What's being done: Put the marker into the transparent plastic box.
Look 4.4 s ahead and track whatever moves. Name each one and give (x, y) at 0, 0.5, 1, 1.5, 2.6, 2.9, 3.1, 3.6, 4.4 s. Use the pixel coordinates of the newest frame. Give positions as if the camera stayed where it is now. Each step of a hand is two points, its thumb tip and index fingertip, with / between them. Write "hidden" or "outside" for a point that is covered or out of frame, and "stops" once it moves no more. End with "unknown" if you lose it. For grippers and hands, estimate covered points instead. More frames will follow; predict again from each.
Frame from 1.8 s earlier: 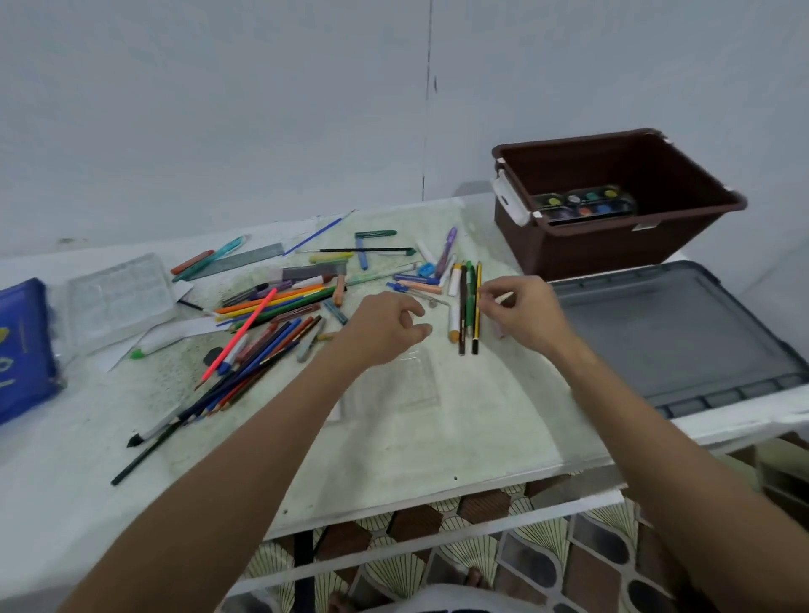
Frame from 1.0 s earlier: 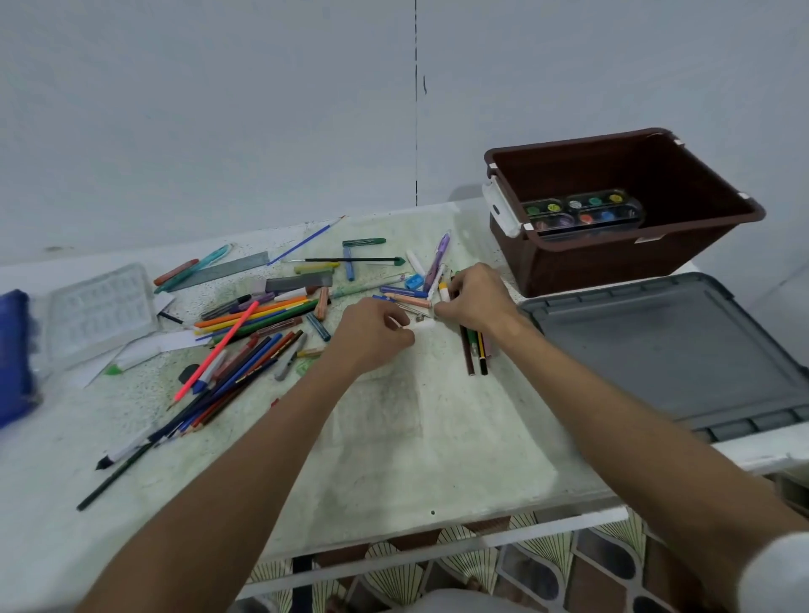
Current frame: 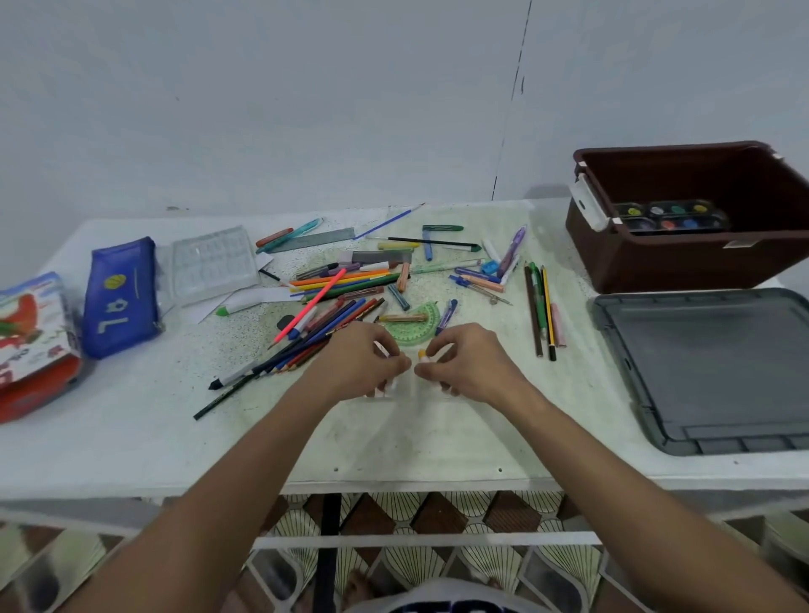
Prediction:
white marker with ochre cap: (386, 353) (403, 374) stops
white marker with yellow-orange cap: (426, 360) (420, 373) (417, 370) stops
white marker with black cap: (233, 375) (233, 375) (233, 375) (233, 375) (233, 375) (233, 375) (234, 374) (231, 365) (356, 335)
white marker with blue cap: (303, 324) (303, 324) (303, 324) (303, 324) (303, 324) (299, 327) (299, 326) (297, 320) (400, 330)
neon red pencil: (310, 305) (310, 305) (310, 305) (310, 305) (310, 305) (298, 315) (298, 316) (292, 294) (292, 294)
left hand: (410, 357)/(397, 358) (405, 369)/(403, 358) (409, 384)/(408, 353) (405, 385)/(405, 359) (227, 362)/(228, 342) (219, 385)/(219, 369) (220, 383)/(221, 377) (218, 377)/(219, 374) (361, 333)/(351, 336)
right hand: (414, 366)/(427, 357) (424, 374)/(423, 357) (412, 381)/(417, 358) (412, 380)/(409, 359) (310, 320)/(310, 308) (301, 323)/(299, 310) (298, 325)/(297, 311) (297, 321)/(289, 315) (397, 332)/(403, 332)

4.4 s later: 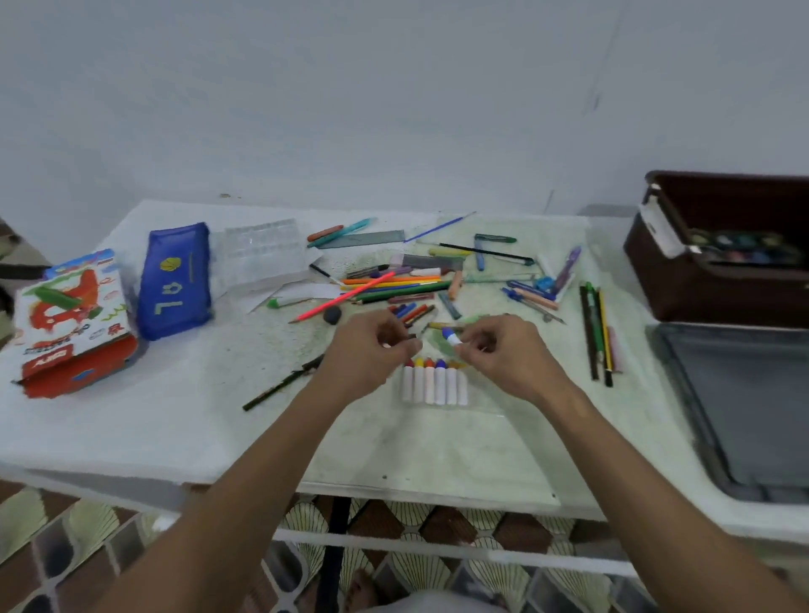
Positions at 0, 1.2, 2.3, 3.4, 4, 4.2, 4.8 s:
white marker with black cap: (412, 341) hidden (473, 383) stops
white marker with blue cap: (455, 340) (484, 383) stops
white marker with light green cap: (289, 298) (289, 298) (290, 295) (353, 284) (469, 348) (485, 360) (496, 380)
white marker with brown cap: hidden hidden (447, 266) (453, 269) (521, 381) (517, 381) (512, 390)
left hand: (419, 340)/(408, 342) (486, 398)/(482, 371) (293, 303)/(292, 289) (360, 282)/(353, 287) (471, 355)/(478, 338) (486, 363)/(492, 349) (500, 387)/(506, 365)
right hand: (454, 342)/(458, 343) (490, 393)/(485, 366) (442, 272)/(440, 261) (456, 271)/(451, 258) (509, 365)/(503, 347) (504, 368)/(508, 358) (515, 380)/(513, 382)

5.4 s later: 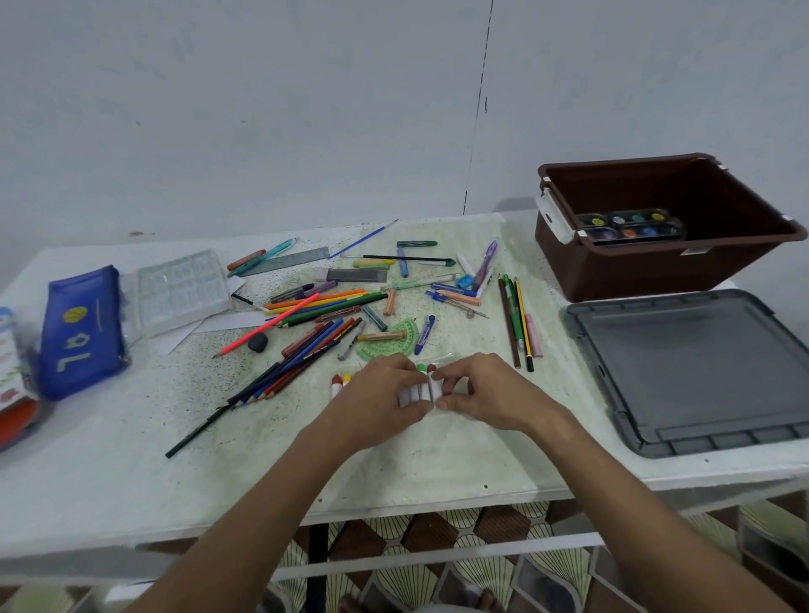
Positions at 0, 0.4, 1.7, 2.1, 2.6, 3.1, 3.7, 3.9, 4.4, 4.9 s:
transparent marker tray: (411, 393) (411, 393) (411, 393) (411, 393) (411, 393) (411, 393) (411, 393) (411, 393) (411, 393) (394, 393)
white marker with white cap: (464, 265) (464, 265) (462, 257) (463, 254) (463, 274) (475, 322) (458, 371) (457, 386) (457, 384) hidden
white marker with dark green cap: (436, 262) (436, 262) (436, 262) (441, 257) (436, 268) (422, 310) (429, 371) (447, 388) (446, 382) (444, 376)
left hand: (433, 399)/(431, 373) (430, 394)/(423, 360) (434, 266)/(439, 252) (430, 262)/(435, 251) (438, 272)/(433, 275) (437, 322)/(434, 313) (444, 369)/(445, 374) (446, 366)/(447, 371) (445, 384)/(445, 372) (393, 389)/(388, 370)
right hand: (436, 400)/(429, 372) (438, 395)/(431, 369) (461, 264)/(471, 262) (459, 260)/(470, 252) (461, 281)/(466, 276) (466, 332)/(470, 323) (450, 379)/(455, 364) (458, 368)/(454, 373) (455, 388)/(446, 366) (413, 393)/(408, 361)

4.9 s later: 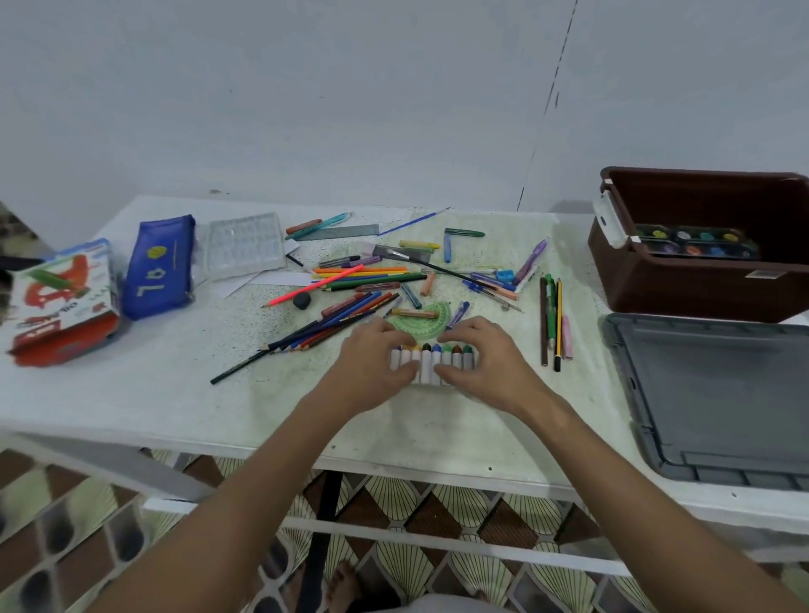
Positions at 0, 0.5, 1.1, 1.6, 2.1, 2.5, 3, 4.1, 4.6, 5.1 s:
blue and red water colour box: hidden hidden hidden (20, 291) (20, 291) (55, 287) (80, 239) (344, 320) (335, 344) (335, 363)
red and white oil pastels box: (63, 306) (63, 306) (50, 299) (89, 268) (197, 265) (205, 274) stops
transparent marker tray: (417, 367) (411, 363) (367, 356) (367, 354) (367, 354) (367, 353) (367, 355) (491, 368) (485, 372) (480, 378)
white marker with blue cap: (388, 356) (379, 359) (335, 354) (335, 352) (335, 350) (335, 350) (336, 353) (465, 360) (459, 367) (453, 375)
white marker with ochre cap: hidden hidden hidden hidden hidden hidden (349, 354) (478, 363) (472, 369) (467, 377)
white marker with yellow-orange cap: (416, 363) hidden hidden hidden hidden hidden (362, 355) (488, 366) (483, 369) (478, 377)
white marker with black cap: (426, 364) hidden hidden hidden hidden hidden hidden hidden (494, 366) (488, 375)
white marker with dark green cap: (468, 358) (454, 356) (409, 351) (408, 349) (409, 348) (408, 349) hidden hidden hidden hidden
left hand: (417, 361)/(415, 343) (201, 334)/(183, 318) (141, 314)/(82, 297) (105, 297)/(112, 291) (237, 291)/(233, 281) (132, 313)/(77, 320) (167, 300)/(119, 273) (311, 367)/(331, 286) (295, 382)/(338, 305) (306, 405)/(339, 337)
right hand: (435, 368)/(435, 337) (355, 386)/(361, 334) (308, 378)/(321, 330) (308, 376)/(321, 328) (308, 376)/(322, 325) (307, 377)/(326, 318) (327, 380)/(347, 321) (455, 388)/(477, 329) (456, 392)/(462, 330) (451, 405)/(454, 344)

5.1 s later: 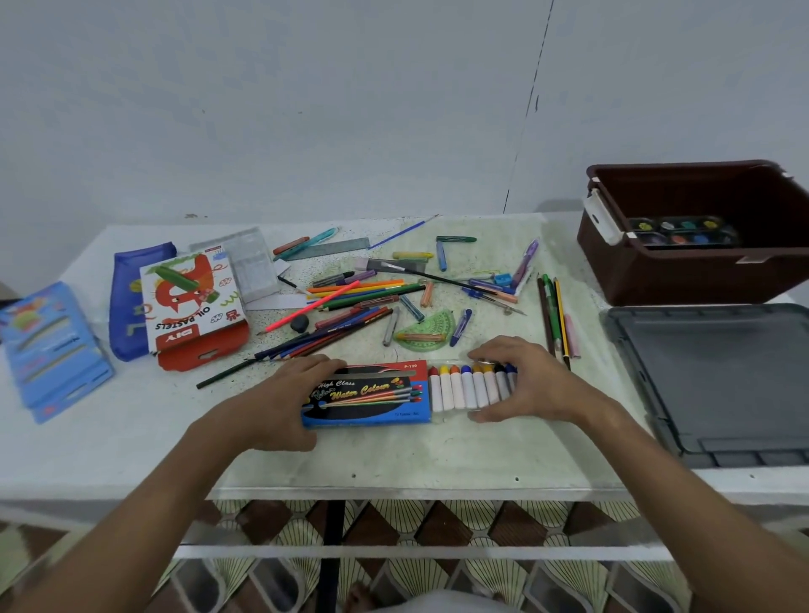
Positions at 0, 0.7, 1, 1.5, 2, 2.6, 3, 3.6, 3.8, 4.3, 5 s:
blue and red water colour box: (360, 394) (360, 398) (364, 401) (387, 399) (396, 389) (406, 379) (394, 378) (342, 337) (327, 332) (373, 321) (721, 180)
white marker with ochre cap: (480, 387) (482, 389) (482, 396) (458, 396) hidden hidden hidden hidden hidden hidden hidden
white marker with yellow-orange cap: (492, 386) (494, 388) (494, 394) (468, 395) hidden hidden hidden hidden hidden hidden hidden
white marker with black cap: (502, 383) (505, 387) (504, 392) (480, 394) hidden hidden hidden hidden hidden hidden hidden
white marker with blue cap: hidden (515, 386) (516, 389) (490, 391) (471, 386) hidden hidden hidden hidden hidden hidden
left hand: (318, 435)/(345, 359) (347, 433)/(345, 353) (351, 435)/(348, 358) (372, 434)/(371, 359) (360, 428)/(345, 350) (380, 417)/(345, 346) (371, 420)/(355, 355) (329, 385)/(325, 310) (320, 378)/(314, 304) (355, 369)/(344, 294) (617, 249)/(582, 178)
right hand: (471, 418)/(464, 355) (475, 423)/(467, 359) (475, 427)/(466, 364) (452, 433)/(448, 347) (490, 422)/(510, 343) (472, 400)/(467, 370) (474, 376)/(452, 358) (447, 331)/(422, 333) (446, 321)/(416, 323) (460, 321)/(452, 313) (741, 181)/(724, 180)

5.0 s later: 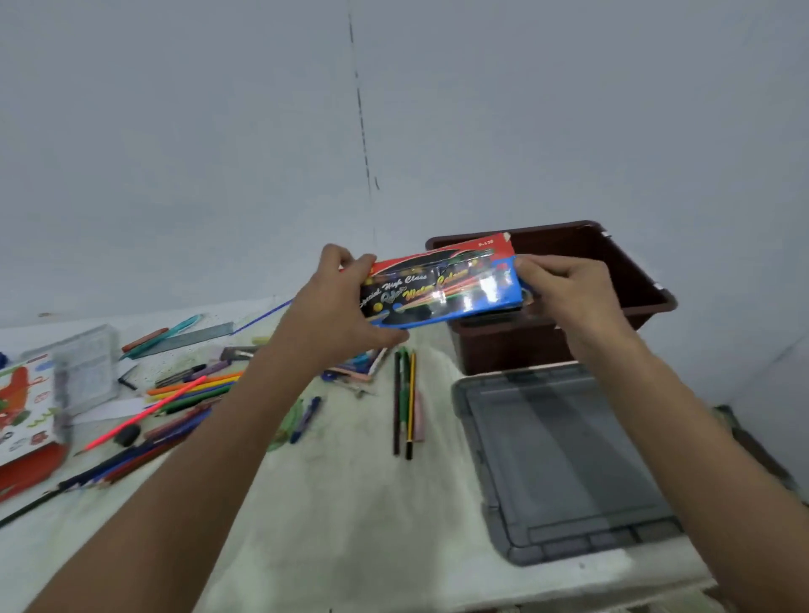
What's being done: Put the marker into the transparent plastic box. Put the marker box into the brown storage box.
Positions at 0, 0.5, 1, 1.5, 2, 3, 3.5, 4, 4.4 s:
blue and red water colour box: (440, 282) (540, 274) (541, 298) (542, 308) (536, 320) (489, 321) hidden hidden hidden
red and white oil pastels box: (25, 423) (25, 423) (25, 423) (25, 423) (25, 423) (25, 423) (25, 423) (16, 426) (44, 436)
clear ridged plastic case: (82, 369) (82, 369) (82, 369) (82, 369) (82, 369) (82, 369) (82, 369) (93, 367) (65, 361)
left hand: (407, 338)/(378, 267) (507, 310)/(479, 262) (495, 326)/(482, 286) (487, 334)/(478, 309) (482, 333)/(489, 322) (222, 367)/(220, 354) outside outside outside
right hand: (516, 261)/(508, 258) (587, 270)/(586, 269) (582, 322)/(565, 278) (577, 327)/(556, 297) (587, 322)/(559, 316) (253, 340)/(250, 332) (71, 395)/(103, 368) (95, 384)/(117, 360) (78, 382)/(101, 361)

